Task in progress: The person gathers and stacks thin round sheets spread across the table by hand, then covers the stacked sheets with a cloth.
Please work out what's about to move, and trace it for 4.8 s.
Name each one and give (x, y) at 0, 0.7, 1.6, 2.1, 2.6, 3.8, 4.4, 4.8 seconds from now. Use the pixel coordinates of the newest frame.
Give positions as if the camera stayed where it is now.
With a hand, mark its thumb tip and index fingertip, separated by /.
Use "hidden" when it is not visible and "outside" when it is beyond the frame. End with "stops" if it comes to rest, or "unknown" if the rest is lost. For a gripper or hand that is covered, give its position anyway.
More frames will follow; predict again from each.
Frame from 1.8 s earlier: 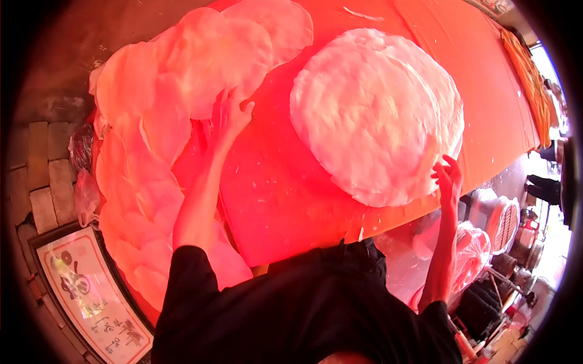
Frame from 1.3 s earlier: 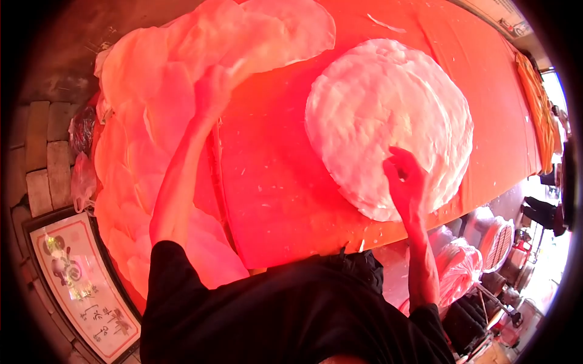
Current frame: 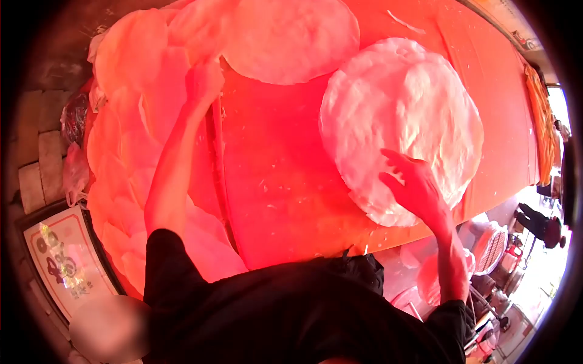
bunch of thin round sheets: (282, 35) (410, 85) (455, 126) hidden hidden hidden hidden hidden
bunch of thin round sheets: hidden (266, 43) (369, 30) (400, 123) (384, 117) hidden hidden hidden
bunch of thin round sheets: hidden (174, 96) (174, 96) (174, 96) (170, 96) (360, 74) (395, 126) (395, 126)
bunch of thin round sheets: hidden hidden hidden hidden hidden (198, 256) (215, 251) (208, 264)
left hand: (220, 65)/(220, 63) (243, 106)/(240, 100) outside (380, 169)/(381, 147) (188, 131)/(178, 110) (230, 249)/(203, 238) (203, 284)/(184, 284) (198, 291)/(185, 288)
right hand: (387, 174)/(385, 149) (484, 87)/(473, 67) (363, 231)/(366, 213) (340, 256)/(341, 242) (332, 255)/(330, 241) (426, 148)/(422, 118) (235, 263)/(231, 245) (210, 260)/(212, 241)

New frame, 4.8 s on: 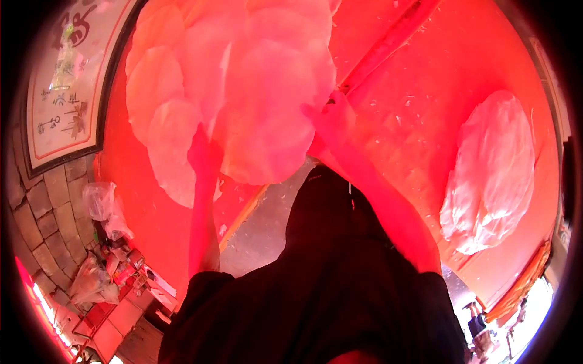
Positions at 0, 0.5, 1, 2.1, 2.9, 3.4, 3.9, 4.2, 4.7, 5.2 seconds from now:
bunch of thin round sheets: (271, 114) (395, 93) (510, 209) hidden hidden hidden hidden hidden hidden hidden
bunch of thin round sheets: (208, 77) (214, 114) (478, 167) (490, 156) (490, 156) (490, 156) (490, 156) (490, 156) hidden hidden
bunch of thin round sheets: hidden hidden hidden (282, 40) (212, 68) (254, 54) (263, 44) (300, 60) (537, 145) (498, 210)
bunch of thin round sheets: hidden hidden hidden (158, 106) (137, 97) (130, 75) (116, 37) (153, 30) (194, 42) (290, 28)
left hand: (211, 138)/(200, 124) (191, 141)/(183, 123) (454, 73)/(442, 11) (294, 124)/(286, 108) (180, 103)/(171, 86) (139, 90)/(133, 83) (109, 36)/(106, 32) (180, 44)/(172, 37) (172, 50)/(167, 41) outside
right hand: (303, 107)/(316, 94) (420, 133)/(434, 101) (514, 232)/(534, 221) (414, 187)/(430, 165) (226, 77)/(235, 79) (321, 33)/(325, 37) (337, 39)/(342, 44) (376, 65)/(380, 72) unknown

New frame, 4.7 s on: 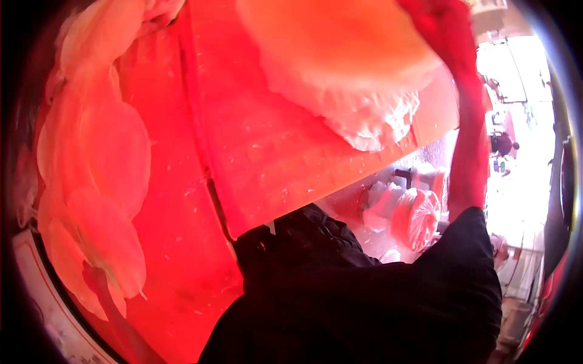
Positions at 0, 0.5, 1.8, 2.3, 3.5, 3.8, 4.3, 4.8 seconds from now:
bunch of thin round sheets: (337, 38) (382, 90) hidden hidden hidden hidden hidden hidden
bunch of thin round sheets: (102, 248) (135, 219) (352, 71) (352, 71) hidden hidden hidden hidden
bunch of thin round sheets: hidden hidden (115, 154) (117, 153) (369, 59) (369, 59) hidden hidden
bunch of thin round sheets: hidden hidden (105, 249) (105, 249) (150, 185) (252, 129) (381, 53) (362, 70)
bunch of thin round sheets: hidden hidden hidden hidden hidden hidden (247, 177) (375, 47)
left hand: (96, 267)/(87, 264) (92, 215)/(53, 189) (143, 199)/(128, 193) (98, 200)/(86, 193) (147, 217)/(142, 197) (278, 182)/(284, 157) (255, 211)/(237, 187) (416, 34)/outside
right hand: outside/(401, 4) (354, 142)/(361, 119) (346, 150)/(350, 133) (171, 160)/(169, 147) (371, 14)/(373, 5) (322, 118)/(319, 110) (432, 57)/(433, 41) (359, 107)/(356, 92)

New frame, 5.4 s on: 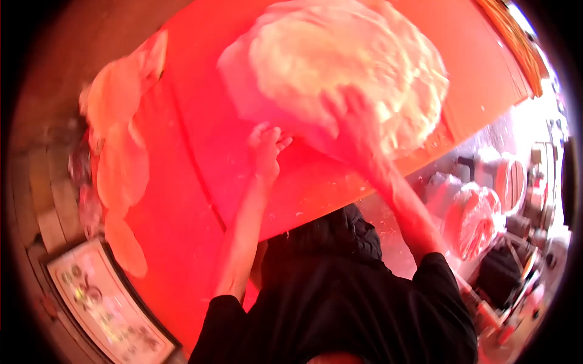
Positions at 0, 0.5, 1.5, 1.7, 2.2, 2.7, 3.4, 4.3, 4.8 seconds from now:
bunch of thin round sheets: (323, 64) (301, 71) (301, 71) (301, 71) (301, 71) (301, 71) (301, 71) (301, 71) hidden
bunch of thin round sheets: (126, 246) (126, 246) (124, 228) (139, 217) (157, 205) (171, 188) (161, 181) (404, 76) (489, 92)
bunch of thin round sheets: (123, 168) (123, 168) (123, 168) (123, 168) (123, 168) (124, 170) (118, 166) (143, 158) (253, 42)
left hand: (279, 127)/(275, 122) (154, 232)/(149, 229) (137, 239)/(142, 240) (148, 226)/(153, 229) (139, 203)/(139, 196) (125, 178)/(120, 177) (138, 150)/(131, 146) (104, 179)/(105, 168) (183, 88)/(190, 75)
right hand: (322, 130)/(326, 104) (304, 120)/(300, 96) (181, 197)/(182, 187) (186, 196)/(188, 187) (193, 181)/(195, 174) (212, 167)/(214, 159) (216, 159)/(216, 153) (367, 137)/(367, 104) (388, 145)/(393, 123)

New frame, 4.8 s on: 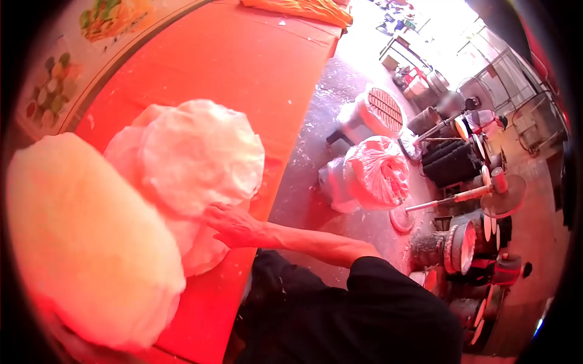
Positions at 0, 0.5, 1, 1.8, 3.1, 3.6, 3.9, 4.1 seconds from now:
bunch of thin round sheets: (91, 241) (166, 215) (128, 175) (139, 163) hidden hidden hidden hidden
left hand: (85, 304)/(82, 292) (162, 297)/(156, 284) (167, 286)/(159, 275) (182, 280)/(170, 267) (77, 315)/(69, 314) stops
right hand: (218, 236)/(204, 219) (186, 291)/(164, 266) (147, 172)/(147, 163) (123, 186)/(126, 161) (145, 187)/(137, 169) (145, 187)/(137, 169) unknown

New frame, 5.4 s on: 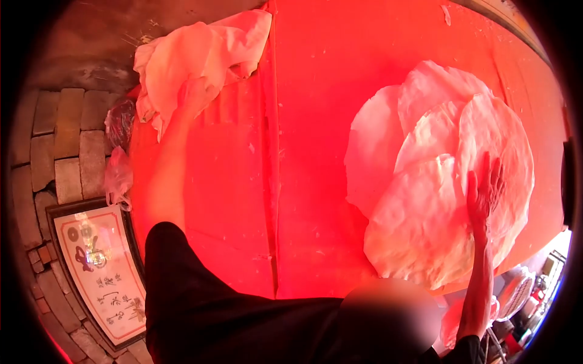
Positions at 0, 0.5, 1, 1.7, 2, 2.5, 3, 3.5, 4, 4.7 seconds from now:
large pale cloth: (232, 47) (232, 47) (232, 47) (232, 47) (232, 47) (189, 78) (160, 108) (254, 250) (262, 310) (424, 293)
thin round sheet: (182, 68) (184, 74) (210, 58) (461, 186) (461, 186) (461, 186) (461, 186) (461, 186) (461, 186) hidden
left hand: (209, 84)/(204, 80) (218, 87)/(213, 85) (174, 4)/(173, 8) (289, 149)/(288, 140) (224, 99)/(217, 94) (184, 111)/(175, 114) (189, 162)/(186, 155) (271, 258)/(270, 247) (256, 262)/(245, 241) (321, 338)/(325, 328)

